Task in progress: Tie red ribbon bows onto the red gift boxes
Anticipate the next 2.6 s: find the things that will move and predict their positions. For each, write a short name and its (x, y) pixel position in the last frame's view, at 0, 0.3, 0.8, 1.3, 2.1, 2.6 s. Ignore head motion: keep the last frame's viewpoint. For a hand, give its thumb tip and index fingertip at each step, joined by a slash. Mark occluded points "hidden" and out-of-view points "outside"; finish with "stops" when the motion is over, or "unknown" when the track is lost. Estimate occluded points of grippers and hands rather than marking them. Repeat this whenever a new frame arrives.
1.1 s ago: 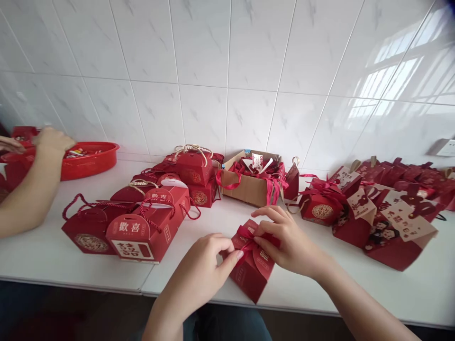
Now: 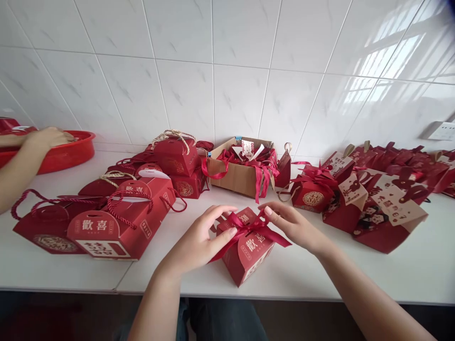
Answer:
red satin ribbon bow: (248, 228) (250, 229) (254, 226) stops
left hand: (236, 227)/(238, 215) (238, 232)/(234, 233) (246, 224)/(235, 229) (251, 227)/(242, 232) (255, 227)/(248, 233) (254, 220)/(241, 225)
right hand: (262, 209)/(259, 216) (267, 220)/(273, 223) (267, 223)/(274, 217) (265, 219)/(266, 213) (268, 218)/(282, 217) (272, 237)/(275, 214)

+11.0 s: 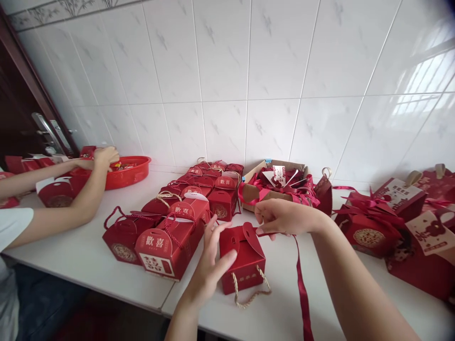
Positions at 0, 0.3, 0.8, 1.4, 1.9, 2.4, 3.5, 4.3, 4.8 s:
red gift box with gold rope handles: (242, 259) (243, 259) (246, 264) (253, 281) (254, 280) (250, 279) (247, 270) (249, 277) (249, 278)
long red satin ribbon: (300, 275) (296, 271) (286, 267) (283, 273) (276, 273) (270, 259) (272, 261) stops
left hand: (234, 250)/(233, 227) (233, 242)/(233, 231) (241, 255)/(247, 238) (248, 256)/(255, 254) (244, 250)/(247, 251) (244, 262)/(243, 259) (218, 239)/(219, 235) (219, 242)/(223, 230) (226, 245)/(227, 233)
right hand: (258, 232)/(266, 226) (252, 234)/(259, 227) (254, 239)/(261, 229) (256, 252)/(262, 241) (250, 247)/(250, 240) (259, 198)/(266, 203) (248, 226)/(251, 215) (233, 240)/(235, 234) (233, 242)/(234, 237)

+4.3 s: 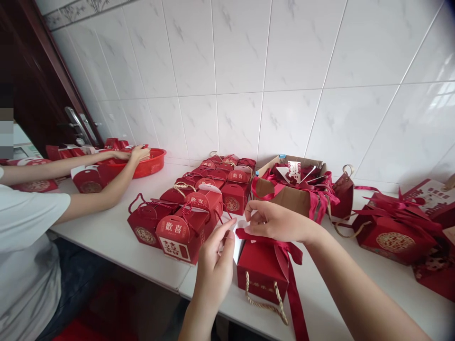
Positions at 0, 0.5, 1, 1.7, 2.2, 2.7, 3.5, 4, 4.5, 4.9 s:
red gift box with gold rope handles: (262, 268) (262, 269) (263, 266) (283, 238) stops
long red satin ribbon: (286, 254) (285, 255) (279, 243) (275, 239) (262, 236) (274, 245) (281, 244) (292, 232) (301, 177) (286, 167)
left hand: (234, 231)/(237, 220) (241, 235)/(241, 224) (221, 236)/(226, 216) (233, 228)/(230, 232) (178, 218)/(183, 218) (157, 198)/(152, 215) (158, 203)/(157, 208) (230, 133)/(228, 149) (266, 124)/(260, 135) (275, 132)/(267, 130)
right hand: (248, 230)/(250, 225) (249, 233)/(249, 228) (252, 220)/(258, 224) (293, 227)/(292, 233) (294, 303)/(296, 301) (342, 280)/(330, 294) (390, 226)/(381, 246) (337, 175)/(326, 170) (324, 144)/(319, 144) (328, 143)/(325, 150)

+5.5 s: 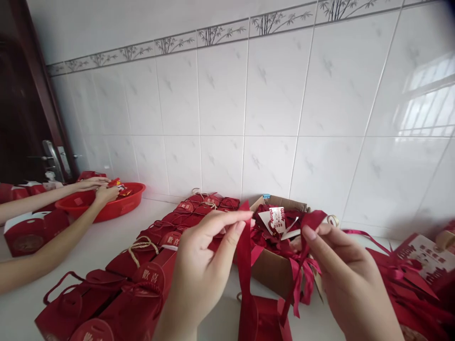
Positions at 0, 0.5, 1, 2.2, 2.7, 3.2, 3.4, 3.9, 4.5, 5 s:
long red satin ribbon: (245, 270) (241, 297) (251, 291) (285, 254) (273, 255) (272, 261) (274, 257) (276, 273) (271, 272) (270, 270)
left hand: (241, 226)/(251, 216) (240, 244)/(252, 239) (248, 238)/(250, 227) (280, 257)/(257, 214) (272, 254)/(257, 215) (270, 251)/(246, 198) (270, 253)/(243, 195) (282, 288)/(272, 225) (265, 266)/(272, 235) (264, 239)/(271, 224)
right hand: (303, 234)/(306, 235) (309, 240)/(302, 250) (317, 236)/(313, 249) (289, 255)/(280, 254) (273, 267)/(274, 275) (275, 264)/(268, 247) (279, 259)/(267, 251) (284, 264)/(271, 258) (283, 283)/(273, 300) (283, 280)/(264, 284)

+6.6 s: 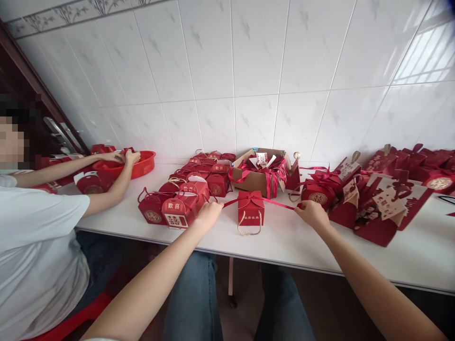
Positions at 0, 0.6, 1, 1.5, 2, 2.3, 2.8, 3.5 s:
left hand: (225, 214)/(224, 207) (240, 200)/(238, 195) (242, 200)/(238, 198) (238, 198)/(233, 207) (234, 198)/(230, 207) (239, 202)/(232, 207) (242, 211)/(236, 204) (253, 193)/(253, 195)
right hand: (296, 210)/(299, 214) (262, 192)/(263, 201) (258, 196)/(264, 205) (258, 197)/(269, 206) (260, 198)/(272, 206) (258, 203)/(265, 213) (259, 200)/(257, 207) (252, 197)/(255, 196)

